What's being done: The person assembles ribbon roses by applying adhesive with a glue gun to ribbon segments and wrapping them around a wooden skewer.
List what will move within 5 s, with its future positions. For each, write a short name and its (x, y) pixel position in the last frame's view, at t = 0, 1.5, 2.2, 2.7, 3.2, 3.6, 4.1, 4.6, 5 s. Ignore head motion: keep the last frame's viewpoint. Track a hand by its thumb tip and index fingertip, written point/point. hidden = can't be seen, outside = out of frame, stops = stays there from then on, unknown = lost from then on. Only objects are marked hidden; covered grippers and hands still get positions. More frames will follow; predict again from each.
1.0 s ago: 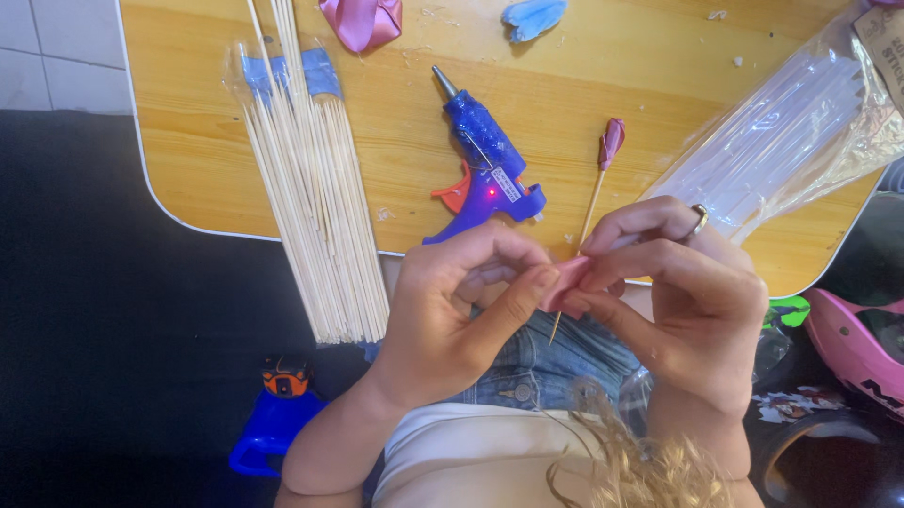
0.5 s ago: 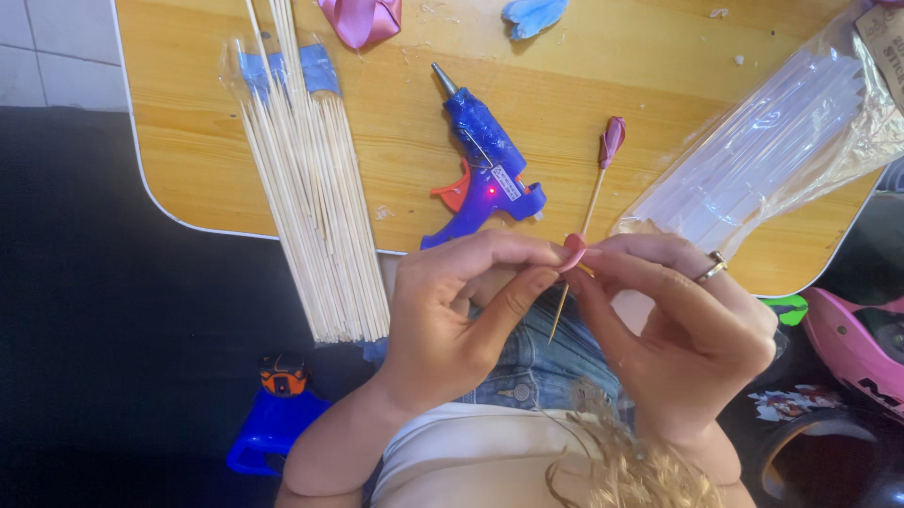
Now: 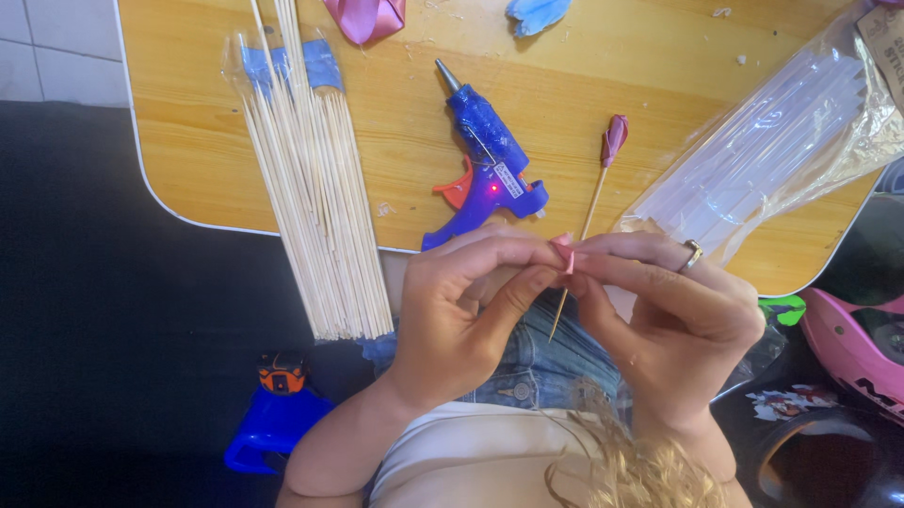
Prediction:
pink satin ribbon petal: (564, 255) (569, 249) (572, 252) (572, 266) (550, 240) (583, 259) (518, 230) (512, 210) (510, 209)
left hand: (553, 268)/(562, 267) (554, 260)/(566, 262) (559, 264)/(568, 267) (550, 265)/(562, 261) (513, 236)/(517, 228) (547, 249)/(550, 250) (478, 224)/(482, 217) (464, 206)/(470, 203) (463, 206)/(468, 200)
right hand: (568, 263)/(577, 266) (578, 255)/(582, 258) (581, 253)/(584, 260) (617, 255)/(618, 261) (789, 275)/(792, 283) (637, 289)/(659, 250) (814, 247)/(814, 254) (761, 245)/(754, 251) (755, 257)/(762, 277)

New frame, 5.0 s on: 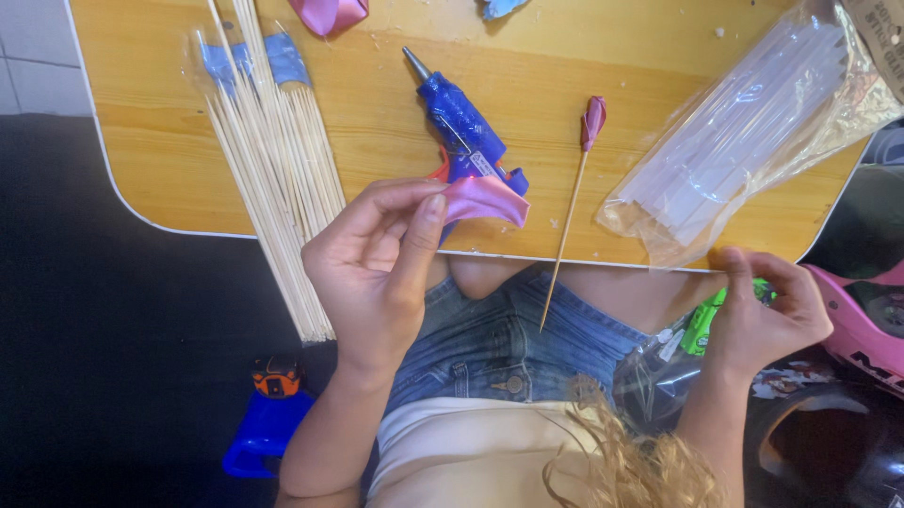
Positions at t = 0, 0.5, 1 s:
pink satin ribbon petal: (484, 200) (500, 209) (562, 259)
left hand: (436, 200)/(442, 194) (456, 208)/(462, 204) (533, 243)/(535, 247)
right hand: (744, 237)/(752, 257) (764, 222)/(813, 214) (623, 239)/(613, 242)

